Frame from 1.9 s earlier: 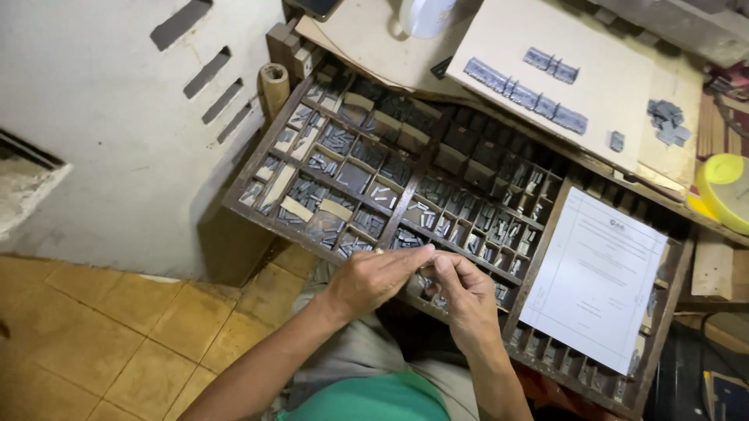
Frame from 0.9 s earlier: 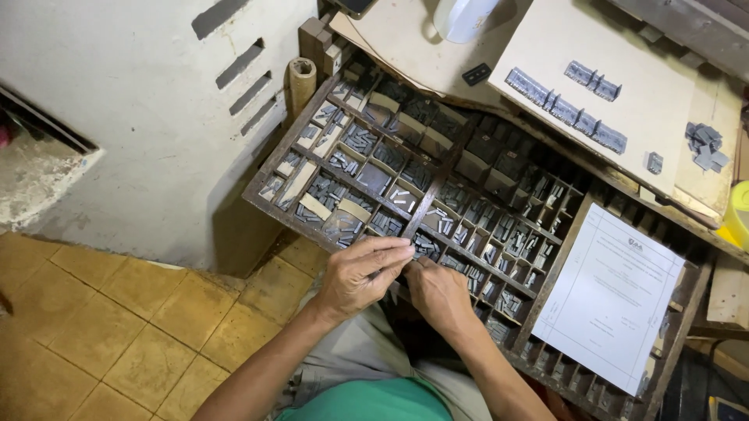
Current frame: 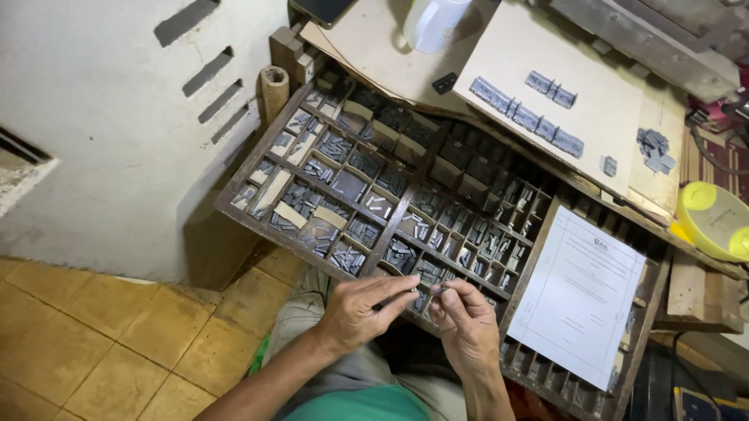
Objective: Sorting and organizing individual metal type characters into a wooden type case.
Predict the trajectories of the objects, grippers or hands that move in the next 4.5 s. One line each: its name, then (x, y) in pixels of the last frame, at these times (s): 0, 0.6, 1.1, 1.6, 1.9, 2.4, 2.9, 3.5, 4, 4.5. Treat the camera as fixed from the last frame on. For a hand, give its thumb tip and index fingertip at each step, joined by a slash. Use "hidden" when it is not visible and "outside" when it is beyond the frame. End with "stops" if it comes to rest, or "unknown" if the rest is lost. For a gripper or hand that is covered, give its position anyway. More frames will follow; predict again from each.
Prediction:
small stack of metal type: (414, 290) (404, 280) (342, 195) (336, 193) (337, 196) hidden hidden hidden (487, 313) (478, 337)
single metal type piece: (438, 288) (413, 278) hidden hidden hidden hidden hidden hidden hidden hidden
single metal type piece: hidden hidden hidden hidden hidden (367, 134) (491, 293) (498, 301) (498, 319) hidden
left hand: (416, 300)/(417, 279) (400, 285)/(403, 263) (339, 201)/(338, 191) (341, 209)/(326, 179) (342, 209)/(328, 178) (335, 203)/(338, 200) (367, 239)/(371, 224) (441, 284)/(456, 276) (483, 320)/(493, 302) (481, 339)/(496, 318)
right hand: (447, 296)/(443, 288) (419, 282)/(413, 274) (367, 138)/(365, 138) (354, 114)/(356, 128) (357, 123)/(352, 123) (368, 141)/(367, 146) (490, 302)/(489, 291) (503, 307)/(498, 299) (506, 327)/(501, 317) (476, 335)/(469, 332)

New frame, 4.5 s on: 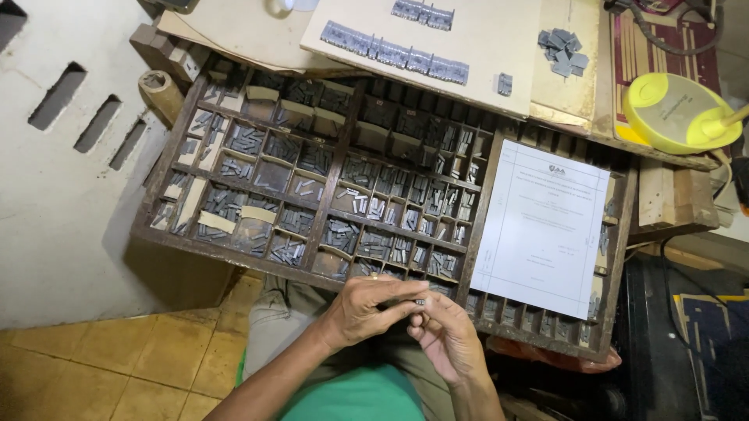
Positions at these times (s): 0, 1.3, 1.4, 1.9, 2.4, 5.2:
small stack of metal type: (420, 304) (498, 43) (474, 10) (455, 16) (447, 18) (453, 14)
left hand: (418, 306)/(424, 283) (333, 244)/(326, 212) (332, 245)/(328, 216) (332, 243)/(331, 219) (340, 244)/(340, 215) (323, 229)/(328, 215)
right hand: (424, 301)/(419, 299) (494, 62)/(493, 68) (481, 8)/(476, 27) (452, 15)/(449, 28) (438, 24)/(444, 8) unknown

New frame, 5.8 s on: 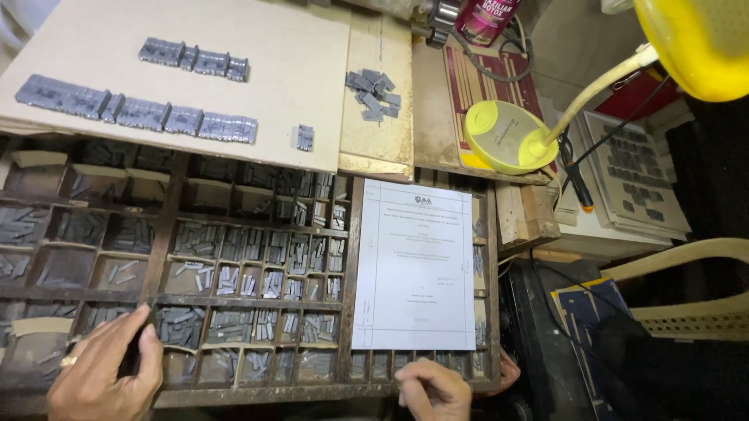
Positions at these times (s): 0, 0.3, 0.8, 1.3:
right hand: (406, 378)/(396, 377) (391, 355)/(386, 362) stops

